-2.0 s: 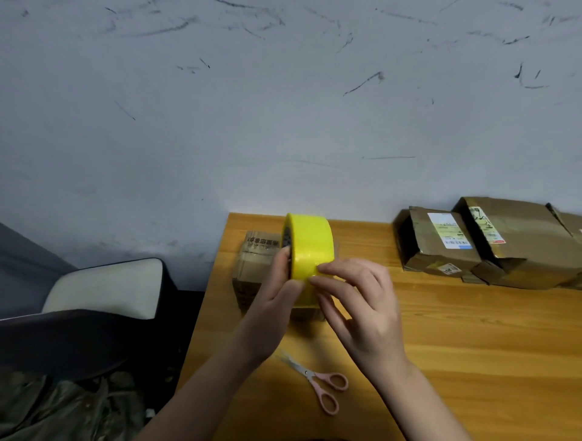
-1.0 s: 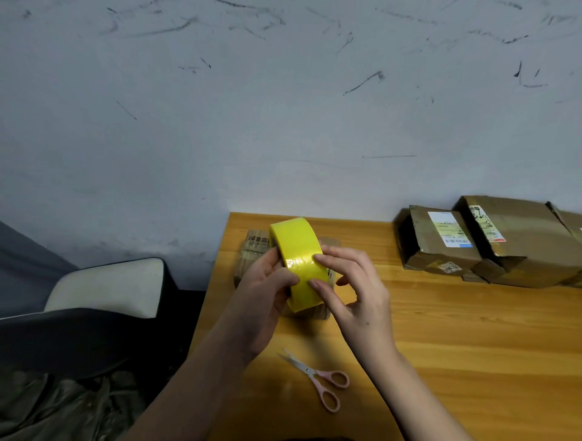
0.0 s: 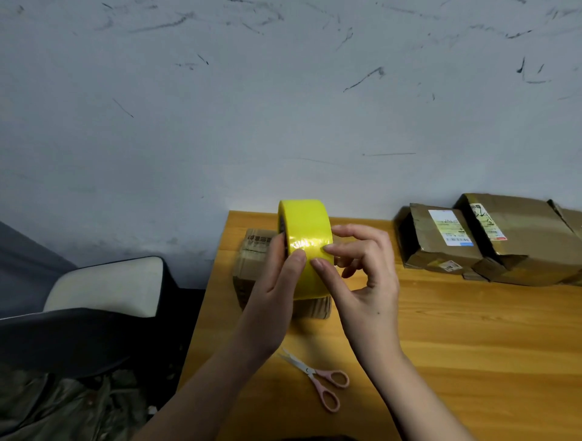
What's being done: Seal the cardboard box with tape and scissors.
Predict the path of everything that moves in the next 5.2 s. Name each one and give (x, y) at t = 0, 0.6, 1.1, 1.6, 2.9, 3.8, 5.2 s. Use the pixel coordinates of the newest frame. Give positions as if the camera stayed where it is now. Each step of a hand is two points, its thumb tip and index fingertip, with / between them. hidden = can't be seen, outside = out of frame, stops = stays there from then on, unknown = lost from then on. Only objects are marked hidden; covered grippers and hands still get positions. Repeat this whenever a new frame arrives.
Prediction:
right hand: (318, 257)/(326, 250) (318, 250)/(324, 234) (317, 250)/(325, 228) (313, 250)/(325, 247) (323, 249)/(321, 222) (312, 246)/(311, 230) (312, 245)/(314, 234)

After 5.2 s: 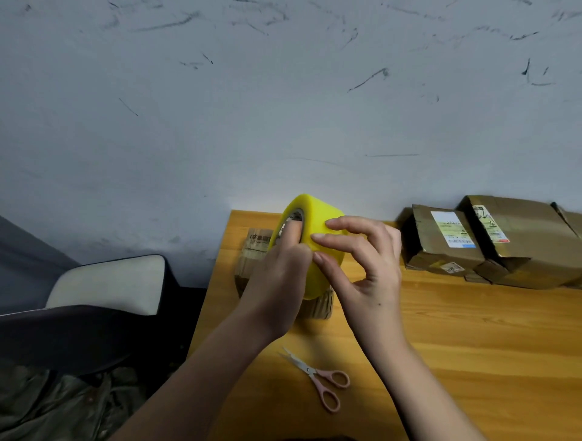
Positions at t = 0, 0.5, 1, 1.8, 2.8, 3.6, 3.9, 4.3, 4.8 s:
yellow tape roll: (307, 245) (309, 251) (300, 250) (302, 255) (309, 263) (295, 272) (296, 284) (298, 286) (280, 281)
right hand: (316, 245)/(317, 234) (316, 249)/(321, 226) (309, 251)/(316, 243) (310, 245)/(312, 242) (316, 233)/(319, 236) (326, 232)/(331, 229) (325, 226)/(327, 225) (330, 214)/(331, 217) (318, 196)/(319, 198)

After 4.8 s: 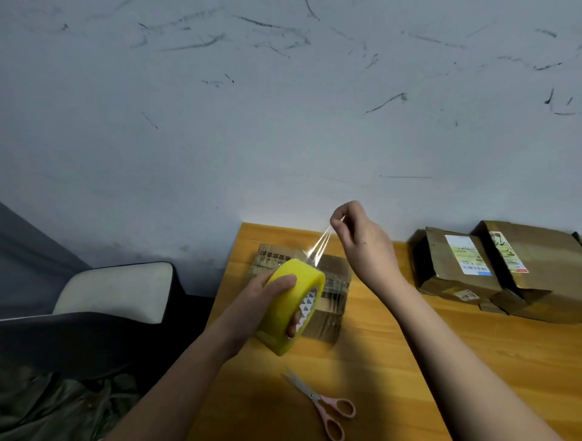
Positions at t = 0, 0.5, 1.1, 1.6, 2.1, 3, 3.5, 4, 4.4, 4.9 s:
yellow tape roll: (290, 306) (286, 320) (273, 347) (289, 350) (287, 343) (286, 345) (289, 316) (277, 348) (262, 309) (285, 276)
small cardboard box with printed tape: (298, 291) (298, 291) (298, 291) (298, 291) (298, 291) (300, 283) (305, 267) (305, 273) (295, 292) (301, 296)
left hand: (299, 278)/(303, 286) (299, 296)/(304, 310) (288, 302)/(296, 338) (291, 304)/(310, 335) (288, 303)/(306, 332) (295, 301)/(305, 326) (294, 307)/(297, 309) (294, 313)/(290, 338) (285, 281)/(267, 297) (288, 252)/(290, 260)
right hand: (332, 219)/(334, 221) (322, 216)/(323, 217) (309, 203)/(309, 203) (301, 230)/(300, 229) (298, 246)/(297, 245) (274, 274)/(286, 248) (295, 273)/(299, 246) (292, 277)/(304, 259) (301, 255)/(308, 254) (318, 285)/(316, 260)

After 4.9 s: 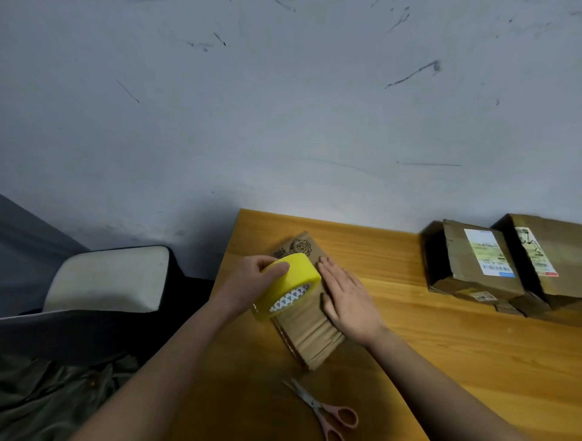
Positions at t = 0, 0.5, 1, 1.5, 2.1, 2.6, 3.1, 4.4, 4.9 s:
yellow tape roll: (286, 286) (257, 307) (255, 323) (260, 322) (255, 330) (255, 303) (321, 261) (268, 308) (264, 313)
small cardboard box with printed tape: (303, 302) (303, 298) (300, 299) (306, 298) (307, 296) (304, 303) (317, 306) (314, 294) (317, 288)
left hand: (289, 261)/(291, 265) (284, 277)/(262, 283) (271, 306)/(249, 313) (275, 304)/(255, 313) (271, 304)/(257, 316) (288, 263)/(260, 278) (341, 246)/(327, 252) (296, 288)/(272, 291) (289, 289)/(266, 296)
right hand: (322, 291)/(321, 261) (309, 305)/(326, 256) (307, 290)/(315, 261) (269, 301)/(275, 274) (276, 317)/(293, 285) (288, 285)/(294, 257) (339, 280)/(329, 271) (334, 280)/(331, 253) (289, 319)/(300, 293)

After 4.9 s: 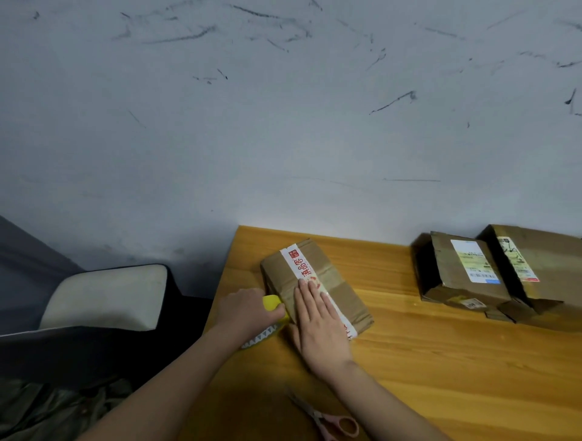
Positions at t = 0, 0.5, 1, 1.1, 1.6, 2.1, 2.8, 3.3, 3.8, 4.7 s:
yellow tape roll: (265, 321) (267, 320) (280, 289) (289, 284) (328, 271) (270, 309) (267, 303) (271, 302) (229, 336) (239, 337)
small cardboard box with printed tape: (315, 297) (319, 298) (286, 326) (289, 326) (296, 315) (301, 310) (294, 310) (302, 310) (296, 308) (298, 306)
left hand: (288, 297)/(266, 305) (279, 308)/(260, 301) (305, 267)/(295, 250) (310, 263)/(303, 251) (333, 277)/(338, 236) (289, 305)/(295, 278) (296, 292)/(280, 260) (283, 301)/(263, 274) (251, 339)/(234, 306) (249, 340)/(234, 309)
right hand: (289, 326)/(298, 303) (297, 312)/(293, 281) (312, 292)/(301, 277) (324, 293)/(310, 281) (321, 302)/(322, 286) (321, 302)/(325, 280) (289, 318)/(302, 279) (275, 334)/(288, 285) (276, 337)/(284, 290) (259, 319)/(279, 294)

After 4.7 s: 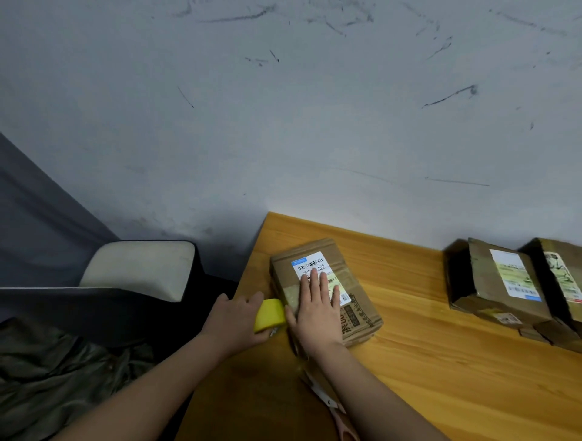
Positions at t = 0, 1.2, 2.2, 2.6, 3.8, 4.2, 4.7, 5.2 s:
yellow tape roll: (266, 318) (374, 271) (304, 308) (315, 310) (328, 346) (324, 347) (341, 338) (340, 338)
small cardboard box with printed tape: (326, 296) (349, 307) (337, 297) (350, 293) (360, 281) (360, 280) (349, 272) (349, 274)
left hand: (276, 322)/(263, 291) (393, 269)/(405, 245) (316, 312)/(327, 284) (330, 314)/(325, 284) (345, 316)/(341, 340) (345, 315)/(329, 337) (352, 317)/(340, 319) (344, 325)/(331, 310)
right hand: (287, 303)/(307, 283) (382, 281)/(368, 287) (364, 267)/(365, 247) (327, 273)/(341, 240) (349, 288)/(363, 271) (351, 287)/(363, 270) (349, 284)/(353, 258) (350, 408)/(356, 377)

